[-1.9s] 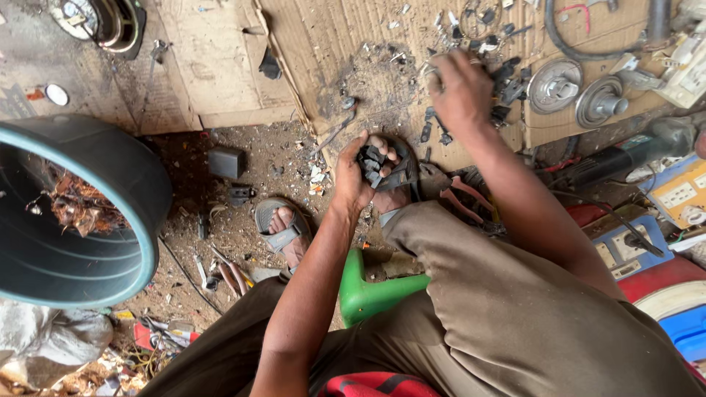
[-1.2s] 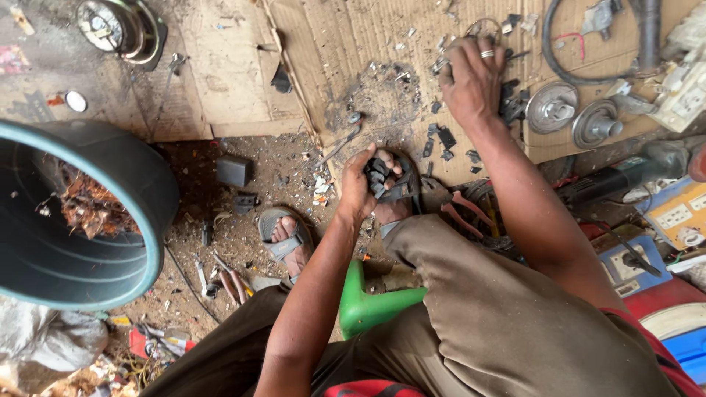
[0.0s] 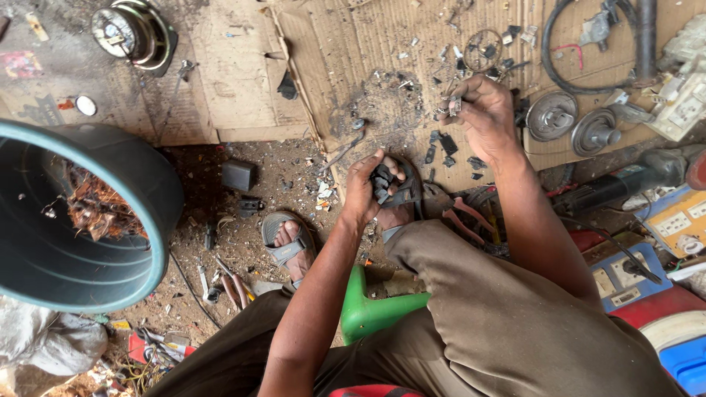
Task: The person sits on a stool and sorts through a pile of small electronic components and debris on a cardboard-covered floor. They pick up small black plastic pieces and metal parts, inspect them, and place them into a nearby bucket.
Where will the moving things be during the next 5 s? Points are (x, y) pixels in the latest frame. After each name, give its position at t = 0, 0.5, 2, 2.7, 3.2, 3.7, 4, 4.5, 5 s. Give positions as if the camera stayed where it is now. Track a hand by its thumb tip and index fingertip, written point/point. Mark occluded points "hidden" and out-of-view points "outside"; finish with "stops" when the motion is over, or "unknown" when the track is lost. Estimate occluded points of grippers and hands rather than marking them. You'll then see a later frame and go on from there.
handful of black plastic pieces: (382, 182) (380, 182) (388, 177) (395, 173) (393, 170) (405, 176) (385, 170) (384, 179) (382, 178)
small metal scraps: (455, 105) (396, 67) (406, 52) (227, 41) (279, 40) (330, 39) (359, 38) (433, 19) (418, 50)
left hand: (378, 151)/(390, 166) (376, 151)/(387, 165) (384, 144)/(395, 160) (388, 143)/(401, 156) (386, 144)/(401, 153) (394, 149)/(408, 155) (378, 144)/(390, 158) (382, 148)/(392, 165) (380, 149)/(390, 166)
right hand: (455, 103)/(456, 94) (388, 69)/(385, 66) (396, 51)/(402, 49) (220, 48)/(216, 42) (173, 26)/(174, 18) (178, 23)/(186, 20) (353, 45)/(343, 32) (426, 19)/(429, 13) (412, 54)/(411, 51)

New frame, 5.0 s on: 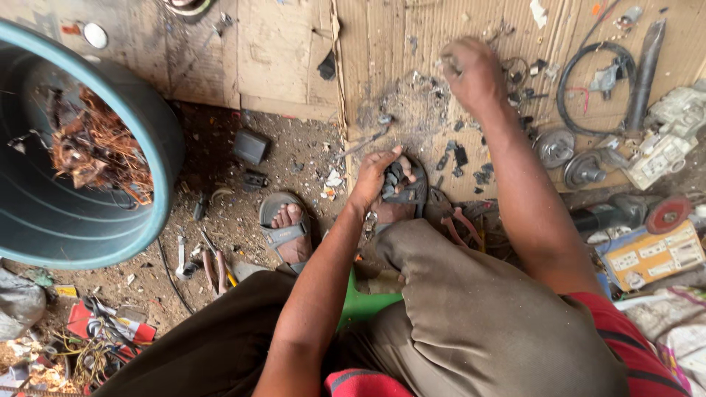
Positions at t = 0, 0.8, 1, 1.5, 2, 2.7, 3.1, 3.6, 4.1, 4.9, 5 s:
handful of black plastic pieces: (394, 176) (395, 177) (393, 176) (390, 175) (388, 174) (387, 173) (368, 154) (354, 153) (355, 172) (407, 198) (414, 201)
small metal scraps: (450, 62) (442, 40) (439, 34) (412, 30) hidden hidden hidden hidden hidden hidden hidden
left hand: (397, 148)/(404, 166) (398, 148)/(405, 166) (396, 147)/(404, 166) (393, 144)/(402, 164) (389, 147)/(398, 161) (387, 144)/(397, 161) (355, 129)/(383, 127) (336, 120)/(354, 128) (344, 137)/(351, 154) (405, 166)/(419, 181) (412, 169)/(429, 184)
right hand: (443, 64)/(444, 61) (414, 43)/(417, 33) (418, 40)/(423, 36) (422, 5)/(408, 18) (250, 11)/(237, 8) outside unknown

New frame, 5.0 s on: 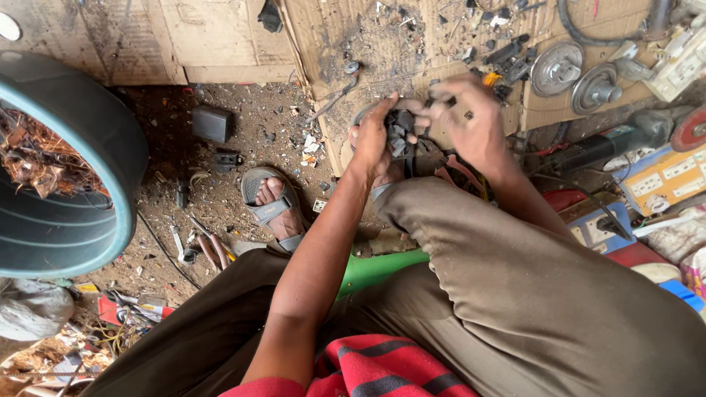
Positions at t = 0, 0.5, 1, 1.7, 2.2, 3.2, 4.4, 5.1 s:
handful of black plastic pieces: (398, 131) (377, 135) (386, 133) (398, 127) (381, 134) (377, 129) hidden (397, 127)
flat black plastic rectangle: (448, 89) (448, 89) (448, 89) (409, 113) (382, 129) (379, 123) hidden hidden
left hand: (390, 94)/(412, 108) (373, 96)/(387, 117) (379, 93)/(396, 105) (389, 93)/(412, 104) (374, 94)/(388, 111) (367, 92)/(386, 112) (390, 93)/(416, 98) (384, 86)/(407, 97)
right hand: (441, 97)/(443, 92) (451, 93)/(460, 81) (465, 94)/(474, 83) (440, 122)/(451, 102) (466, 119)/(467, 107) (455, 121)/(454, 123) (402, 140)/(394, 126) (511, 76)/(508, 49)

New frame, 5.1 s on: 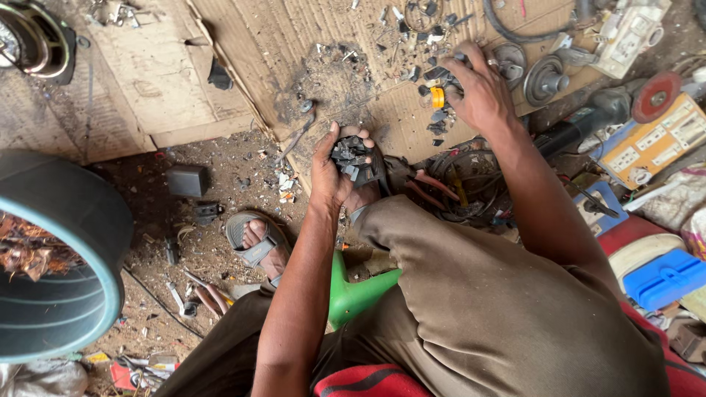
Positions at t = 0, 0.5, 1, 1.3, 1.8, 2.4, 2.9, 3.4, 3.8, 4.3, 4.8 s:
black and white plastic piece: hidden (467, 79) (447, 84) (443, 85) (447, 91) hidden hidden hidden hidden hidden hidden
long black plastic piece: (439, 72) (453, 98) (430, 110) (431, 114) (429, 124) hidden hidden hidden hidden hidden hidden
right hand: (454, 88)/(443, 65) (456, 89)/(455, 82) (438, 100)/(433, 95) (431, 94)/(430, 89) (439, 101)/(432, 95) (352, 157)/(345, 136) (447, 108)/(451, 88) (465, 111)/(465, 102) (435, 138)/(441, 113) (429, 128)/(440, 104) (419, 132)/(431, 117)

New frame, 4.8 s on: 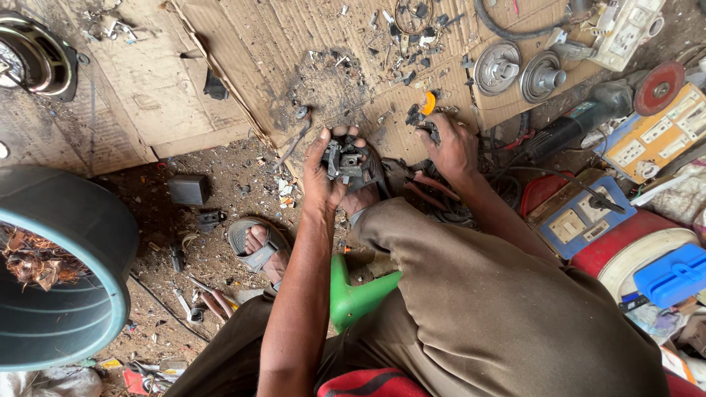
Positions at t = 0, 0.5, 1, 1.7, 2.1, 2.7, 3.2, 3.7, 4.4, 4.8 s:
right hand: (418, 132)/(429, 116) (467, 124)/(462, 120) (434, 141)/(448, 128) (457, 135)/(456, 137) (478, 90)/(476, 92) (477, 88)/(477, 81) (462, 90)/(462, 78) (457, 87)/(455, 73) (476, 62)/(474, 52) (470, 93)/(456, 92)

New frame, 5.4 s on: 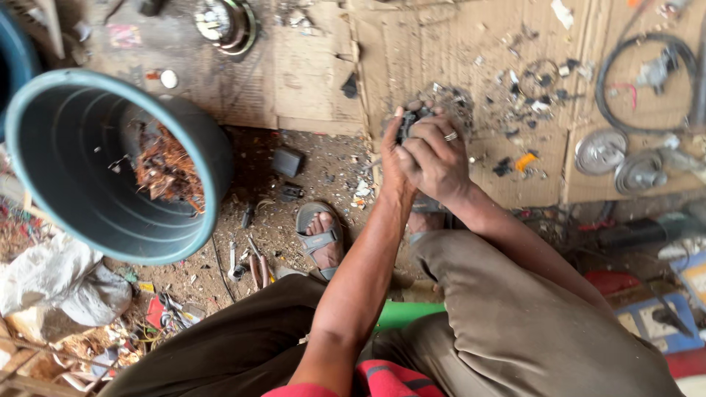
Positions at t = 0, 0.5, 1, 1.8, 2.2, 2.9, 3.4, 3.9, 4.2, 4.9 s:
left hand: (400, 118)/(420, 113) (410, 115)/(431, 100) (381, 114)/(393, 105) (85, 62)/(93, 37) (414, 94)/(445, 93) (349, 110)/(343, 95) (425, 154)/(416, 130) (419, 138)/(422, 122) (420, 133)/(424, 124) (429, 124)/(430, 107)
right hand: (398, 145)/(408, 143) (417, 144)/(405, 123) (380, 142)/(381, 112) (469, 133)/(463, 121) (426, 143)/(421, 85) (470, 137)/(460, 118) (464, 108)/(466, 98) (433, 140)/(435, 126) (441, 131)/(441, 124) (490, 148)/(497, 128)

